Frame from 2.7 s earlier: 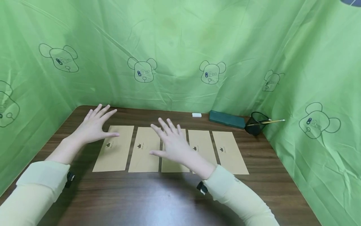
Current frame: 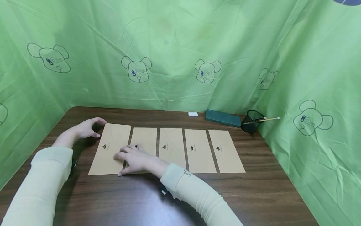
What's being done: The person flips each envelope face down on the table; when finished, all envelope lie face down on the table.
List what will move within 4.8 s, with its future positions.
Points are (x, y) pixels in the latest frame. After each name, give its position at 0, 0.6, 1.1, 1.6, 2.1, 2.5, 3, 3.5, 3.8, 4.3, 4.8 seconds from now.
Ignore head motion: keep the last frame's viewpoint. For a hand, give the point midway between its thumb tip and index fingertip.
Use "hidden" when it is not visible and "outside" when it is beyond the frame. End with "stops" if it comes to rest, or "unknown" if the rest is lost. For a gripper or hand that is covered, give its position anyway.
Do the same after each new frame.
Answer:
left hand: (100, 130) (101, 124) (102, 120) (105, 117) (113, 121) (118, 125) (120, 129) (123, 128) (129, 129) (135, 133) (133, 134)
right hand: (113, 168) (111, 160) (105, 160) (108, 155) (111, 164) (116, 168) (118, 169) (118, 169) (126, 170) (143, 166) unknown

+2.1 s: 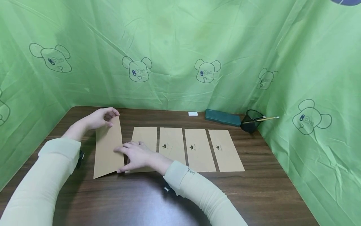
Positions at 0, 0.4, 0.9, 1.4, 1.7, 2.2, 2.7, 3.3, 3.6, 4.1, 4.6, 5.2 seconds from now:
brown paper envelope: (143, 148) (143, 148) (143, 148) (143, 148) (143, 148) (143, 148) (143, 148) (143, 148) (142, 148) (143, 145) (145, 143) (147, 136)
left hand: (113, 120) (118, 124) (120, 128) (124, 127) (130, 129) (135, 133) (134, 134) (134, 129) (130, 127) (132, 122) (136, 117) (136, 112)
right hand: (112, 162) (117, 167) (119, 167) (119, 168) (126, 168) (143, 165) unknown

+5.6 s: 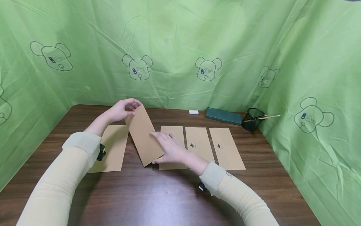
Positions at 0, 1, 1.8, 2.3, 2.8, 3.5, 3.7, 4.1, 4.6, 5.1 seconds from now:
brown paper envelope: (144, 136) (141, 144) stops
left hand: (136, 109) (143, 117) (150, 128) (149, 129) (152, 126) (157, 133) (160, 132) (160, 132) (161, 132) (164, 132)
right hand: (149, 148) (151, 156) (150, 156) (150, 156) (159, 158) (178, 158) (180, 160) stops

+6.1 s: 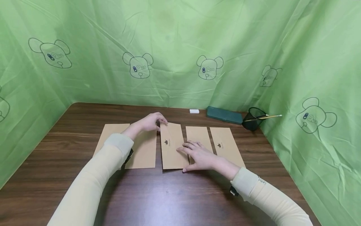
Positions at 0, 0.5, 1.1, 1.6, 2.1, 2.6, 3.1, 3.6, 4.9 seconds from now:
brown paper envelope: (174, 146) (175, 142) (176, 139) (178, 138) (177, 136) (178, 138) (174, 141) (172, 143) (172, 146)
left hand: (162, 128) (165, 120) (168, 113) (169, 112) (169, 112) (170, 116) (171, 125) (171, 128) (178, 127)
right hand: (179, 160) (179, 155) (179, 151) (182, 149) (182, 150) (182, 154) (178, 157) (176, 159) (185, 157)

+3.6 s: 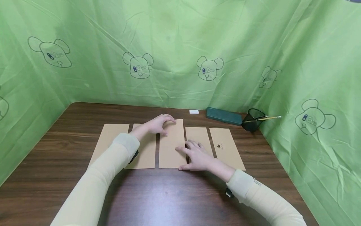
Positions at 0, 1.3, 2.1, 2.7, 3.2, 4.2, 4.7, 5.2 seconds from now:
brown paper envelope: (200, 148) (200, 148) (200, 148) (200, 148) (200, 148) (200, 142) (202, 141) (204, 140)
left hand: (171, 129) (178, 128) (190, 130) (190, 134) (191, 134) (192, 121) (195, 116) (198, 115)
right hand: (176, 159) (185, 157) (205, 158) (208, 163) (208, 163) (204, 156) (206, 154) (207, 154)

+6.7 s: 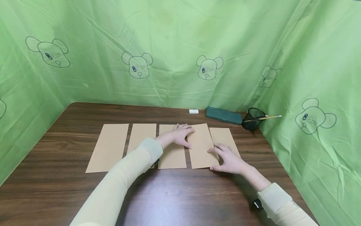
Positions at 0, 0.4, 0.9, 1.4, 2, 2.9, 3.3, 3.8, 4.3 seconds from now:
left hand: (193, 139) (193, 140) (201, 143) (211, 150) (211, 153) (211, 151) (213, 143) (211, 139) (209, 136)
right hand: (209, 161) (210, 161) (220, 147) (227, 137) (225, 136) (229, 133) (230, 133) (228, 132) (226, 136)

